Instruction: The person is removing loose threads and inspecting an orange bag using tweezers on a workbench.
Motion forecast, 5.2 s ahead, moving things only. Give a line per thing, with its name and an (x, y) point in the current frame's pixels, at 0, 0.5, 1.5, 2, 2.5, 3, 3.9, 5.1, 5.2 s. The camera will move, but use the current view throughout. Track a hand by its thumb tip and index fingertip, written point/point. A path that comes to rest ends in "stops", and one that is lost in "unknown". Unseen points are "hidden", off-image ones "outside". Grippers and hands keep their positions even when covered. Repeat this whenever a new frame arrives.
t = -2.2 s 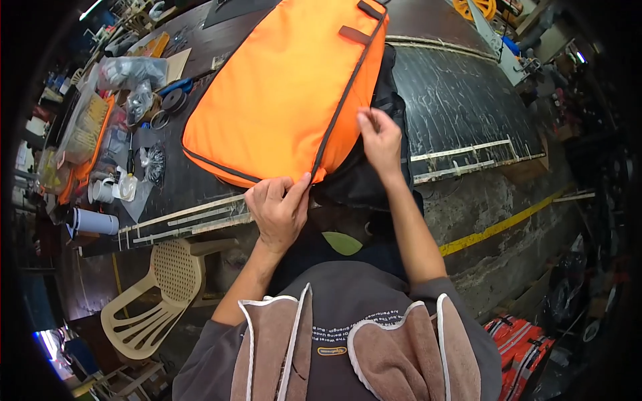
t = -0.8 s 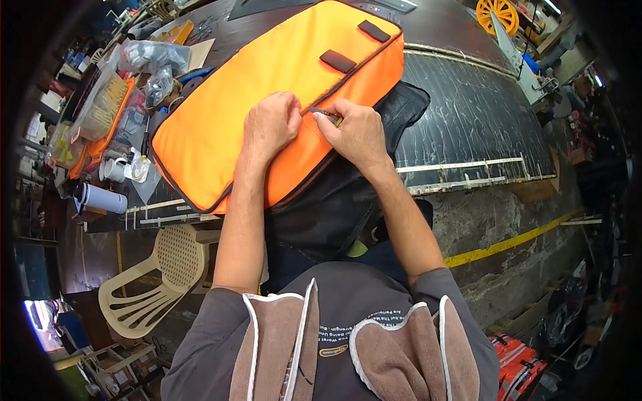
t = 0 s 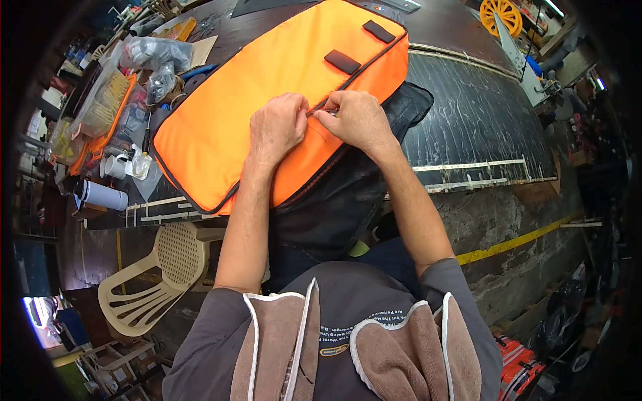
orange bag with black trim and mesh: (288, 117) (286, 117) (270, 123) (264, 120) (289, 129) (299, 123) stops
small metal thread snips: (327, 110) (336, 109) (314, 104) (294, 106) (311, 122) (315, 109) hidden hidden hidden
left hand: (302, 109)/(300, 108) (298, 109)/(295, 108) (239, 166)/(236, 163) (231, 138)/(224, 138) (221, 129)/(215, 125) (278, 126)/(270, 117) (273, 129)/(266, 129) (278, 132)/(274, 137) (279, 132)/(275, 137)
right hand: (321, 114)/(331, 111) (320, 106)/(332, 110) (308, 107)/(306, 93) (292, 108)/(296, 102) (307, 129)/(315, 119) (300, 119)/(319, 118) (298, 125)/(301, 121) stops

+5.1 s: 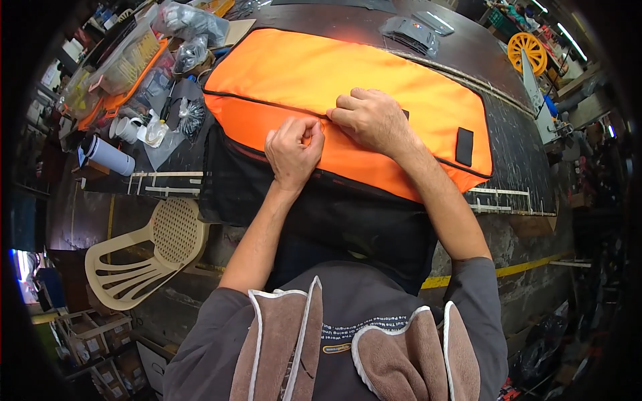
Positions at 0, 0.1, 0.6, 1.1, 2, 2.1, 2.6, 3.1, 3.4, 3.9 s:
orange bag with black trim and mesh: (339, 121) (339, 121) (339, 122) (340, 123) (345, 126) (345, 127) (355, 129) stops
small metal thread snips: hidden hidden (351, 111) (361, 115) (420, 137) (426, 144) (422, 156) (414, 153) (408, 155) (399, 154)
left hand: (317, 124)/(313, 128) (318, 125)/(314, 129) (315, 124)/(307, 124) (331, 133)/(325, 132) (356, 151)/(352, 148) (365, 156)/(362, 143) (378, 159)/(377, 158) (378, 143)/(377, 141) (379, 124)/(382, 124) (384, 127)/(384, 127)
right hand: (340, 121)/(341, 118) (339, 120)/(340, 117) (345, 127)/(351, 109) (348, 122)/(360, 123) (413, 144)/(418, 125) (418, 150)/(424, 133) (417, 160)/(421, 151) (410, 158)/(418, 151) (401, 153)/(410, 152) (392, 153)/(403, 155)

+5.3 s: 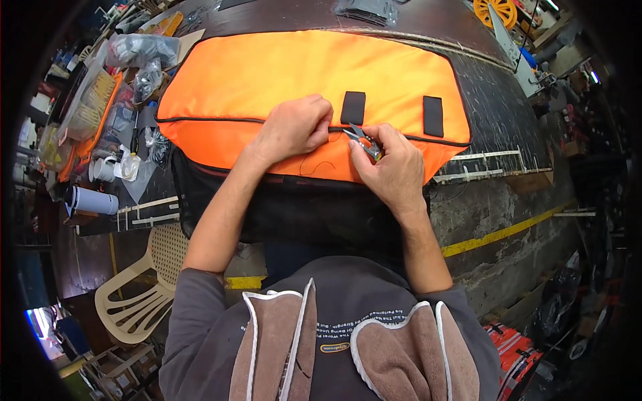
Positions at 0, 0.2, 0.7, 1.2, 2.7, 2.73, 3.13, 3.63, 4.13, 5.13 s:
small metal thread snips: (364, 142) (365, 143) (355, 144) (346, 135) (343, 134) (342, 134) (377, 123) (391, 124) (378, 129) hidden
left hand: (322, 125)/(320, 118) (319, 116)/(319, 112) (321, 129)/(316, 126) (320, 124)/(319, 119) (318, 122)/(317, 117) (319, 122)/(317, 117) (311, 117)/(306, 118) (334, 136)/(331, 130) (339, 144)/(337, 142) (342, 139)/(339, 134)
right hand: (355, 143)/(369, 134) (355, 143)/(368, 135) (348, 143)/(360, 139) (340, 135)/(353, 135) (333, 134)/(348, 132) (333, 134)/(348, 132) (356, 131)/(372, 117) (393, 126)/(393, 119) (380, 138)/(382, 120) (366, 131)/(360, 117)

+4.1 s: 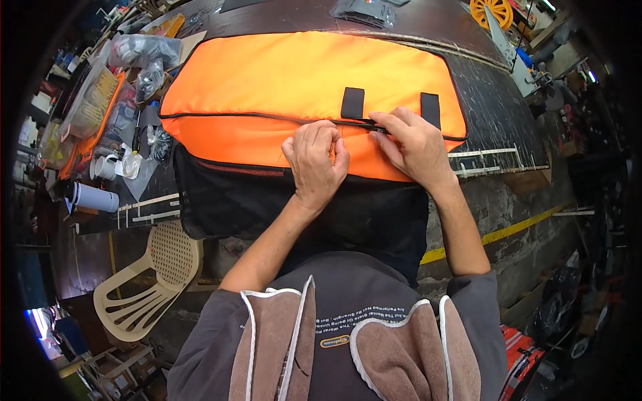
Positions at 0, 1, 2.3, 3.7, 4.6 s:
small metal thread snips: (375, 125) hidden (367, 107) (376, 148) (376, 155)
left hand: (338, 141)/(337, 139) (341, 136)/(338, 131) (339, 122)/(338, 120) (323, 136)/(325, 130) (330, 141)/(318, 141)
right hand: (377, 134)/(380, 117) (364, 128)/(359, 115) (354, 116)/(371, 118) (374, 143)/(375, 134) (373, 142)/(375, 137)

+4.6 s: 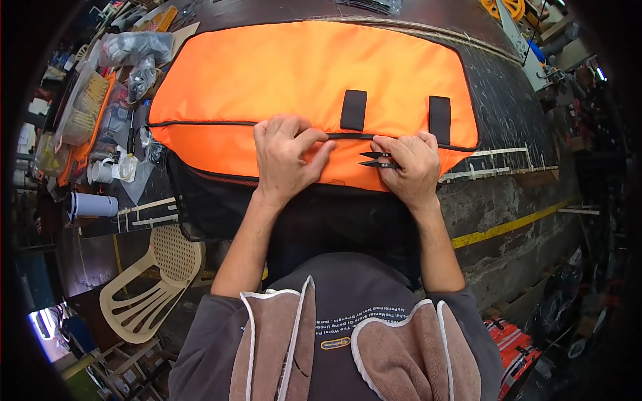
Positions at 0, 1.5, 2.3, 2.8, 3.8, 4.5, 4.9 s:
small metal thread snips: (380, 160) (344, 104) (345, 95) (352, 92) hidden hidden hidden
left hand: (329, 145)/(317, 145) (283, 105)/(276, 106) (312, 126)/(309, 125) (326, 126)/(323, 124) (312, 131)/(309, 128) stops
right hand: (377, 146)/(380, 141) (338, 112)/(343, 106) (335, 106)/(343, 110) (342, 102)/(350, 96) (345, 119)/(352, 110) (326, 117)/(331, 112) (326, 118)/(333, 111)

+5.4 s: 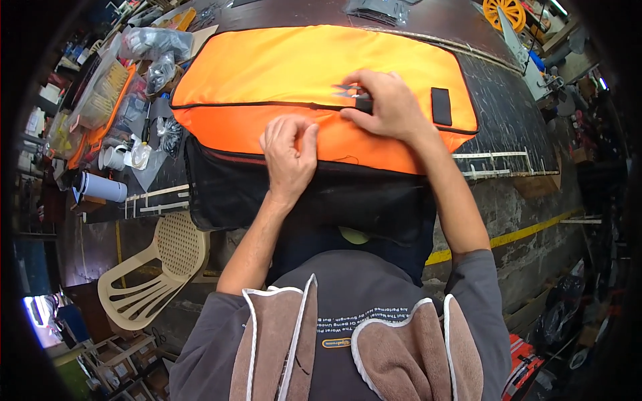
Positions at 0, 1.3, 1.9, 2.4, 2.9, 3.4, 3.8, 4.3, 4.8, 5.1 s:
orange bag with black trim and mesh: (319, 111) (326, 109) (344, 112) (341, 110) (344, 111) (342, 112) (340, 113) (337, 113) stops
small metal thread snips: (354, 94) hidden (498, 164) (468, 140) (470, 148) (459, 144) (450, 133) (447, 132) (451, 125) (447, 120)
left hand: (313, 128)/(308, 130) (355, 146)/(352, 139) (380, 136)/(385, 109) (425, 211)/(435, 183) (427, 121)/(445, 99) (423, 118)/(442, 99) (424, 117)/(437, 96) (425, 100)/(427, 93) (430, 91)/(426, 94) (428, 87)/(425, 93)
right hand: (347, 109)/(353, 91) (407, 77)/(404, 72) (486, 147)/(486, 165) (456, 127)/(458, 124) (464, 142)/(474, 142) (454, 136)/(461, 139) (446, 130)/(456, 131) (442, 130)/(453, 131) (444, 122)/(454, 124) (440, 115)/(450, 120)

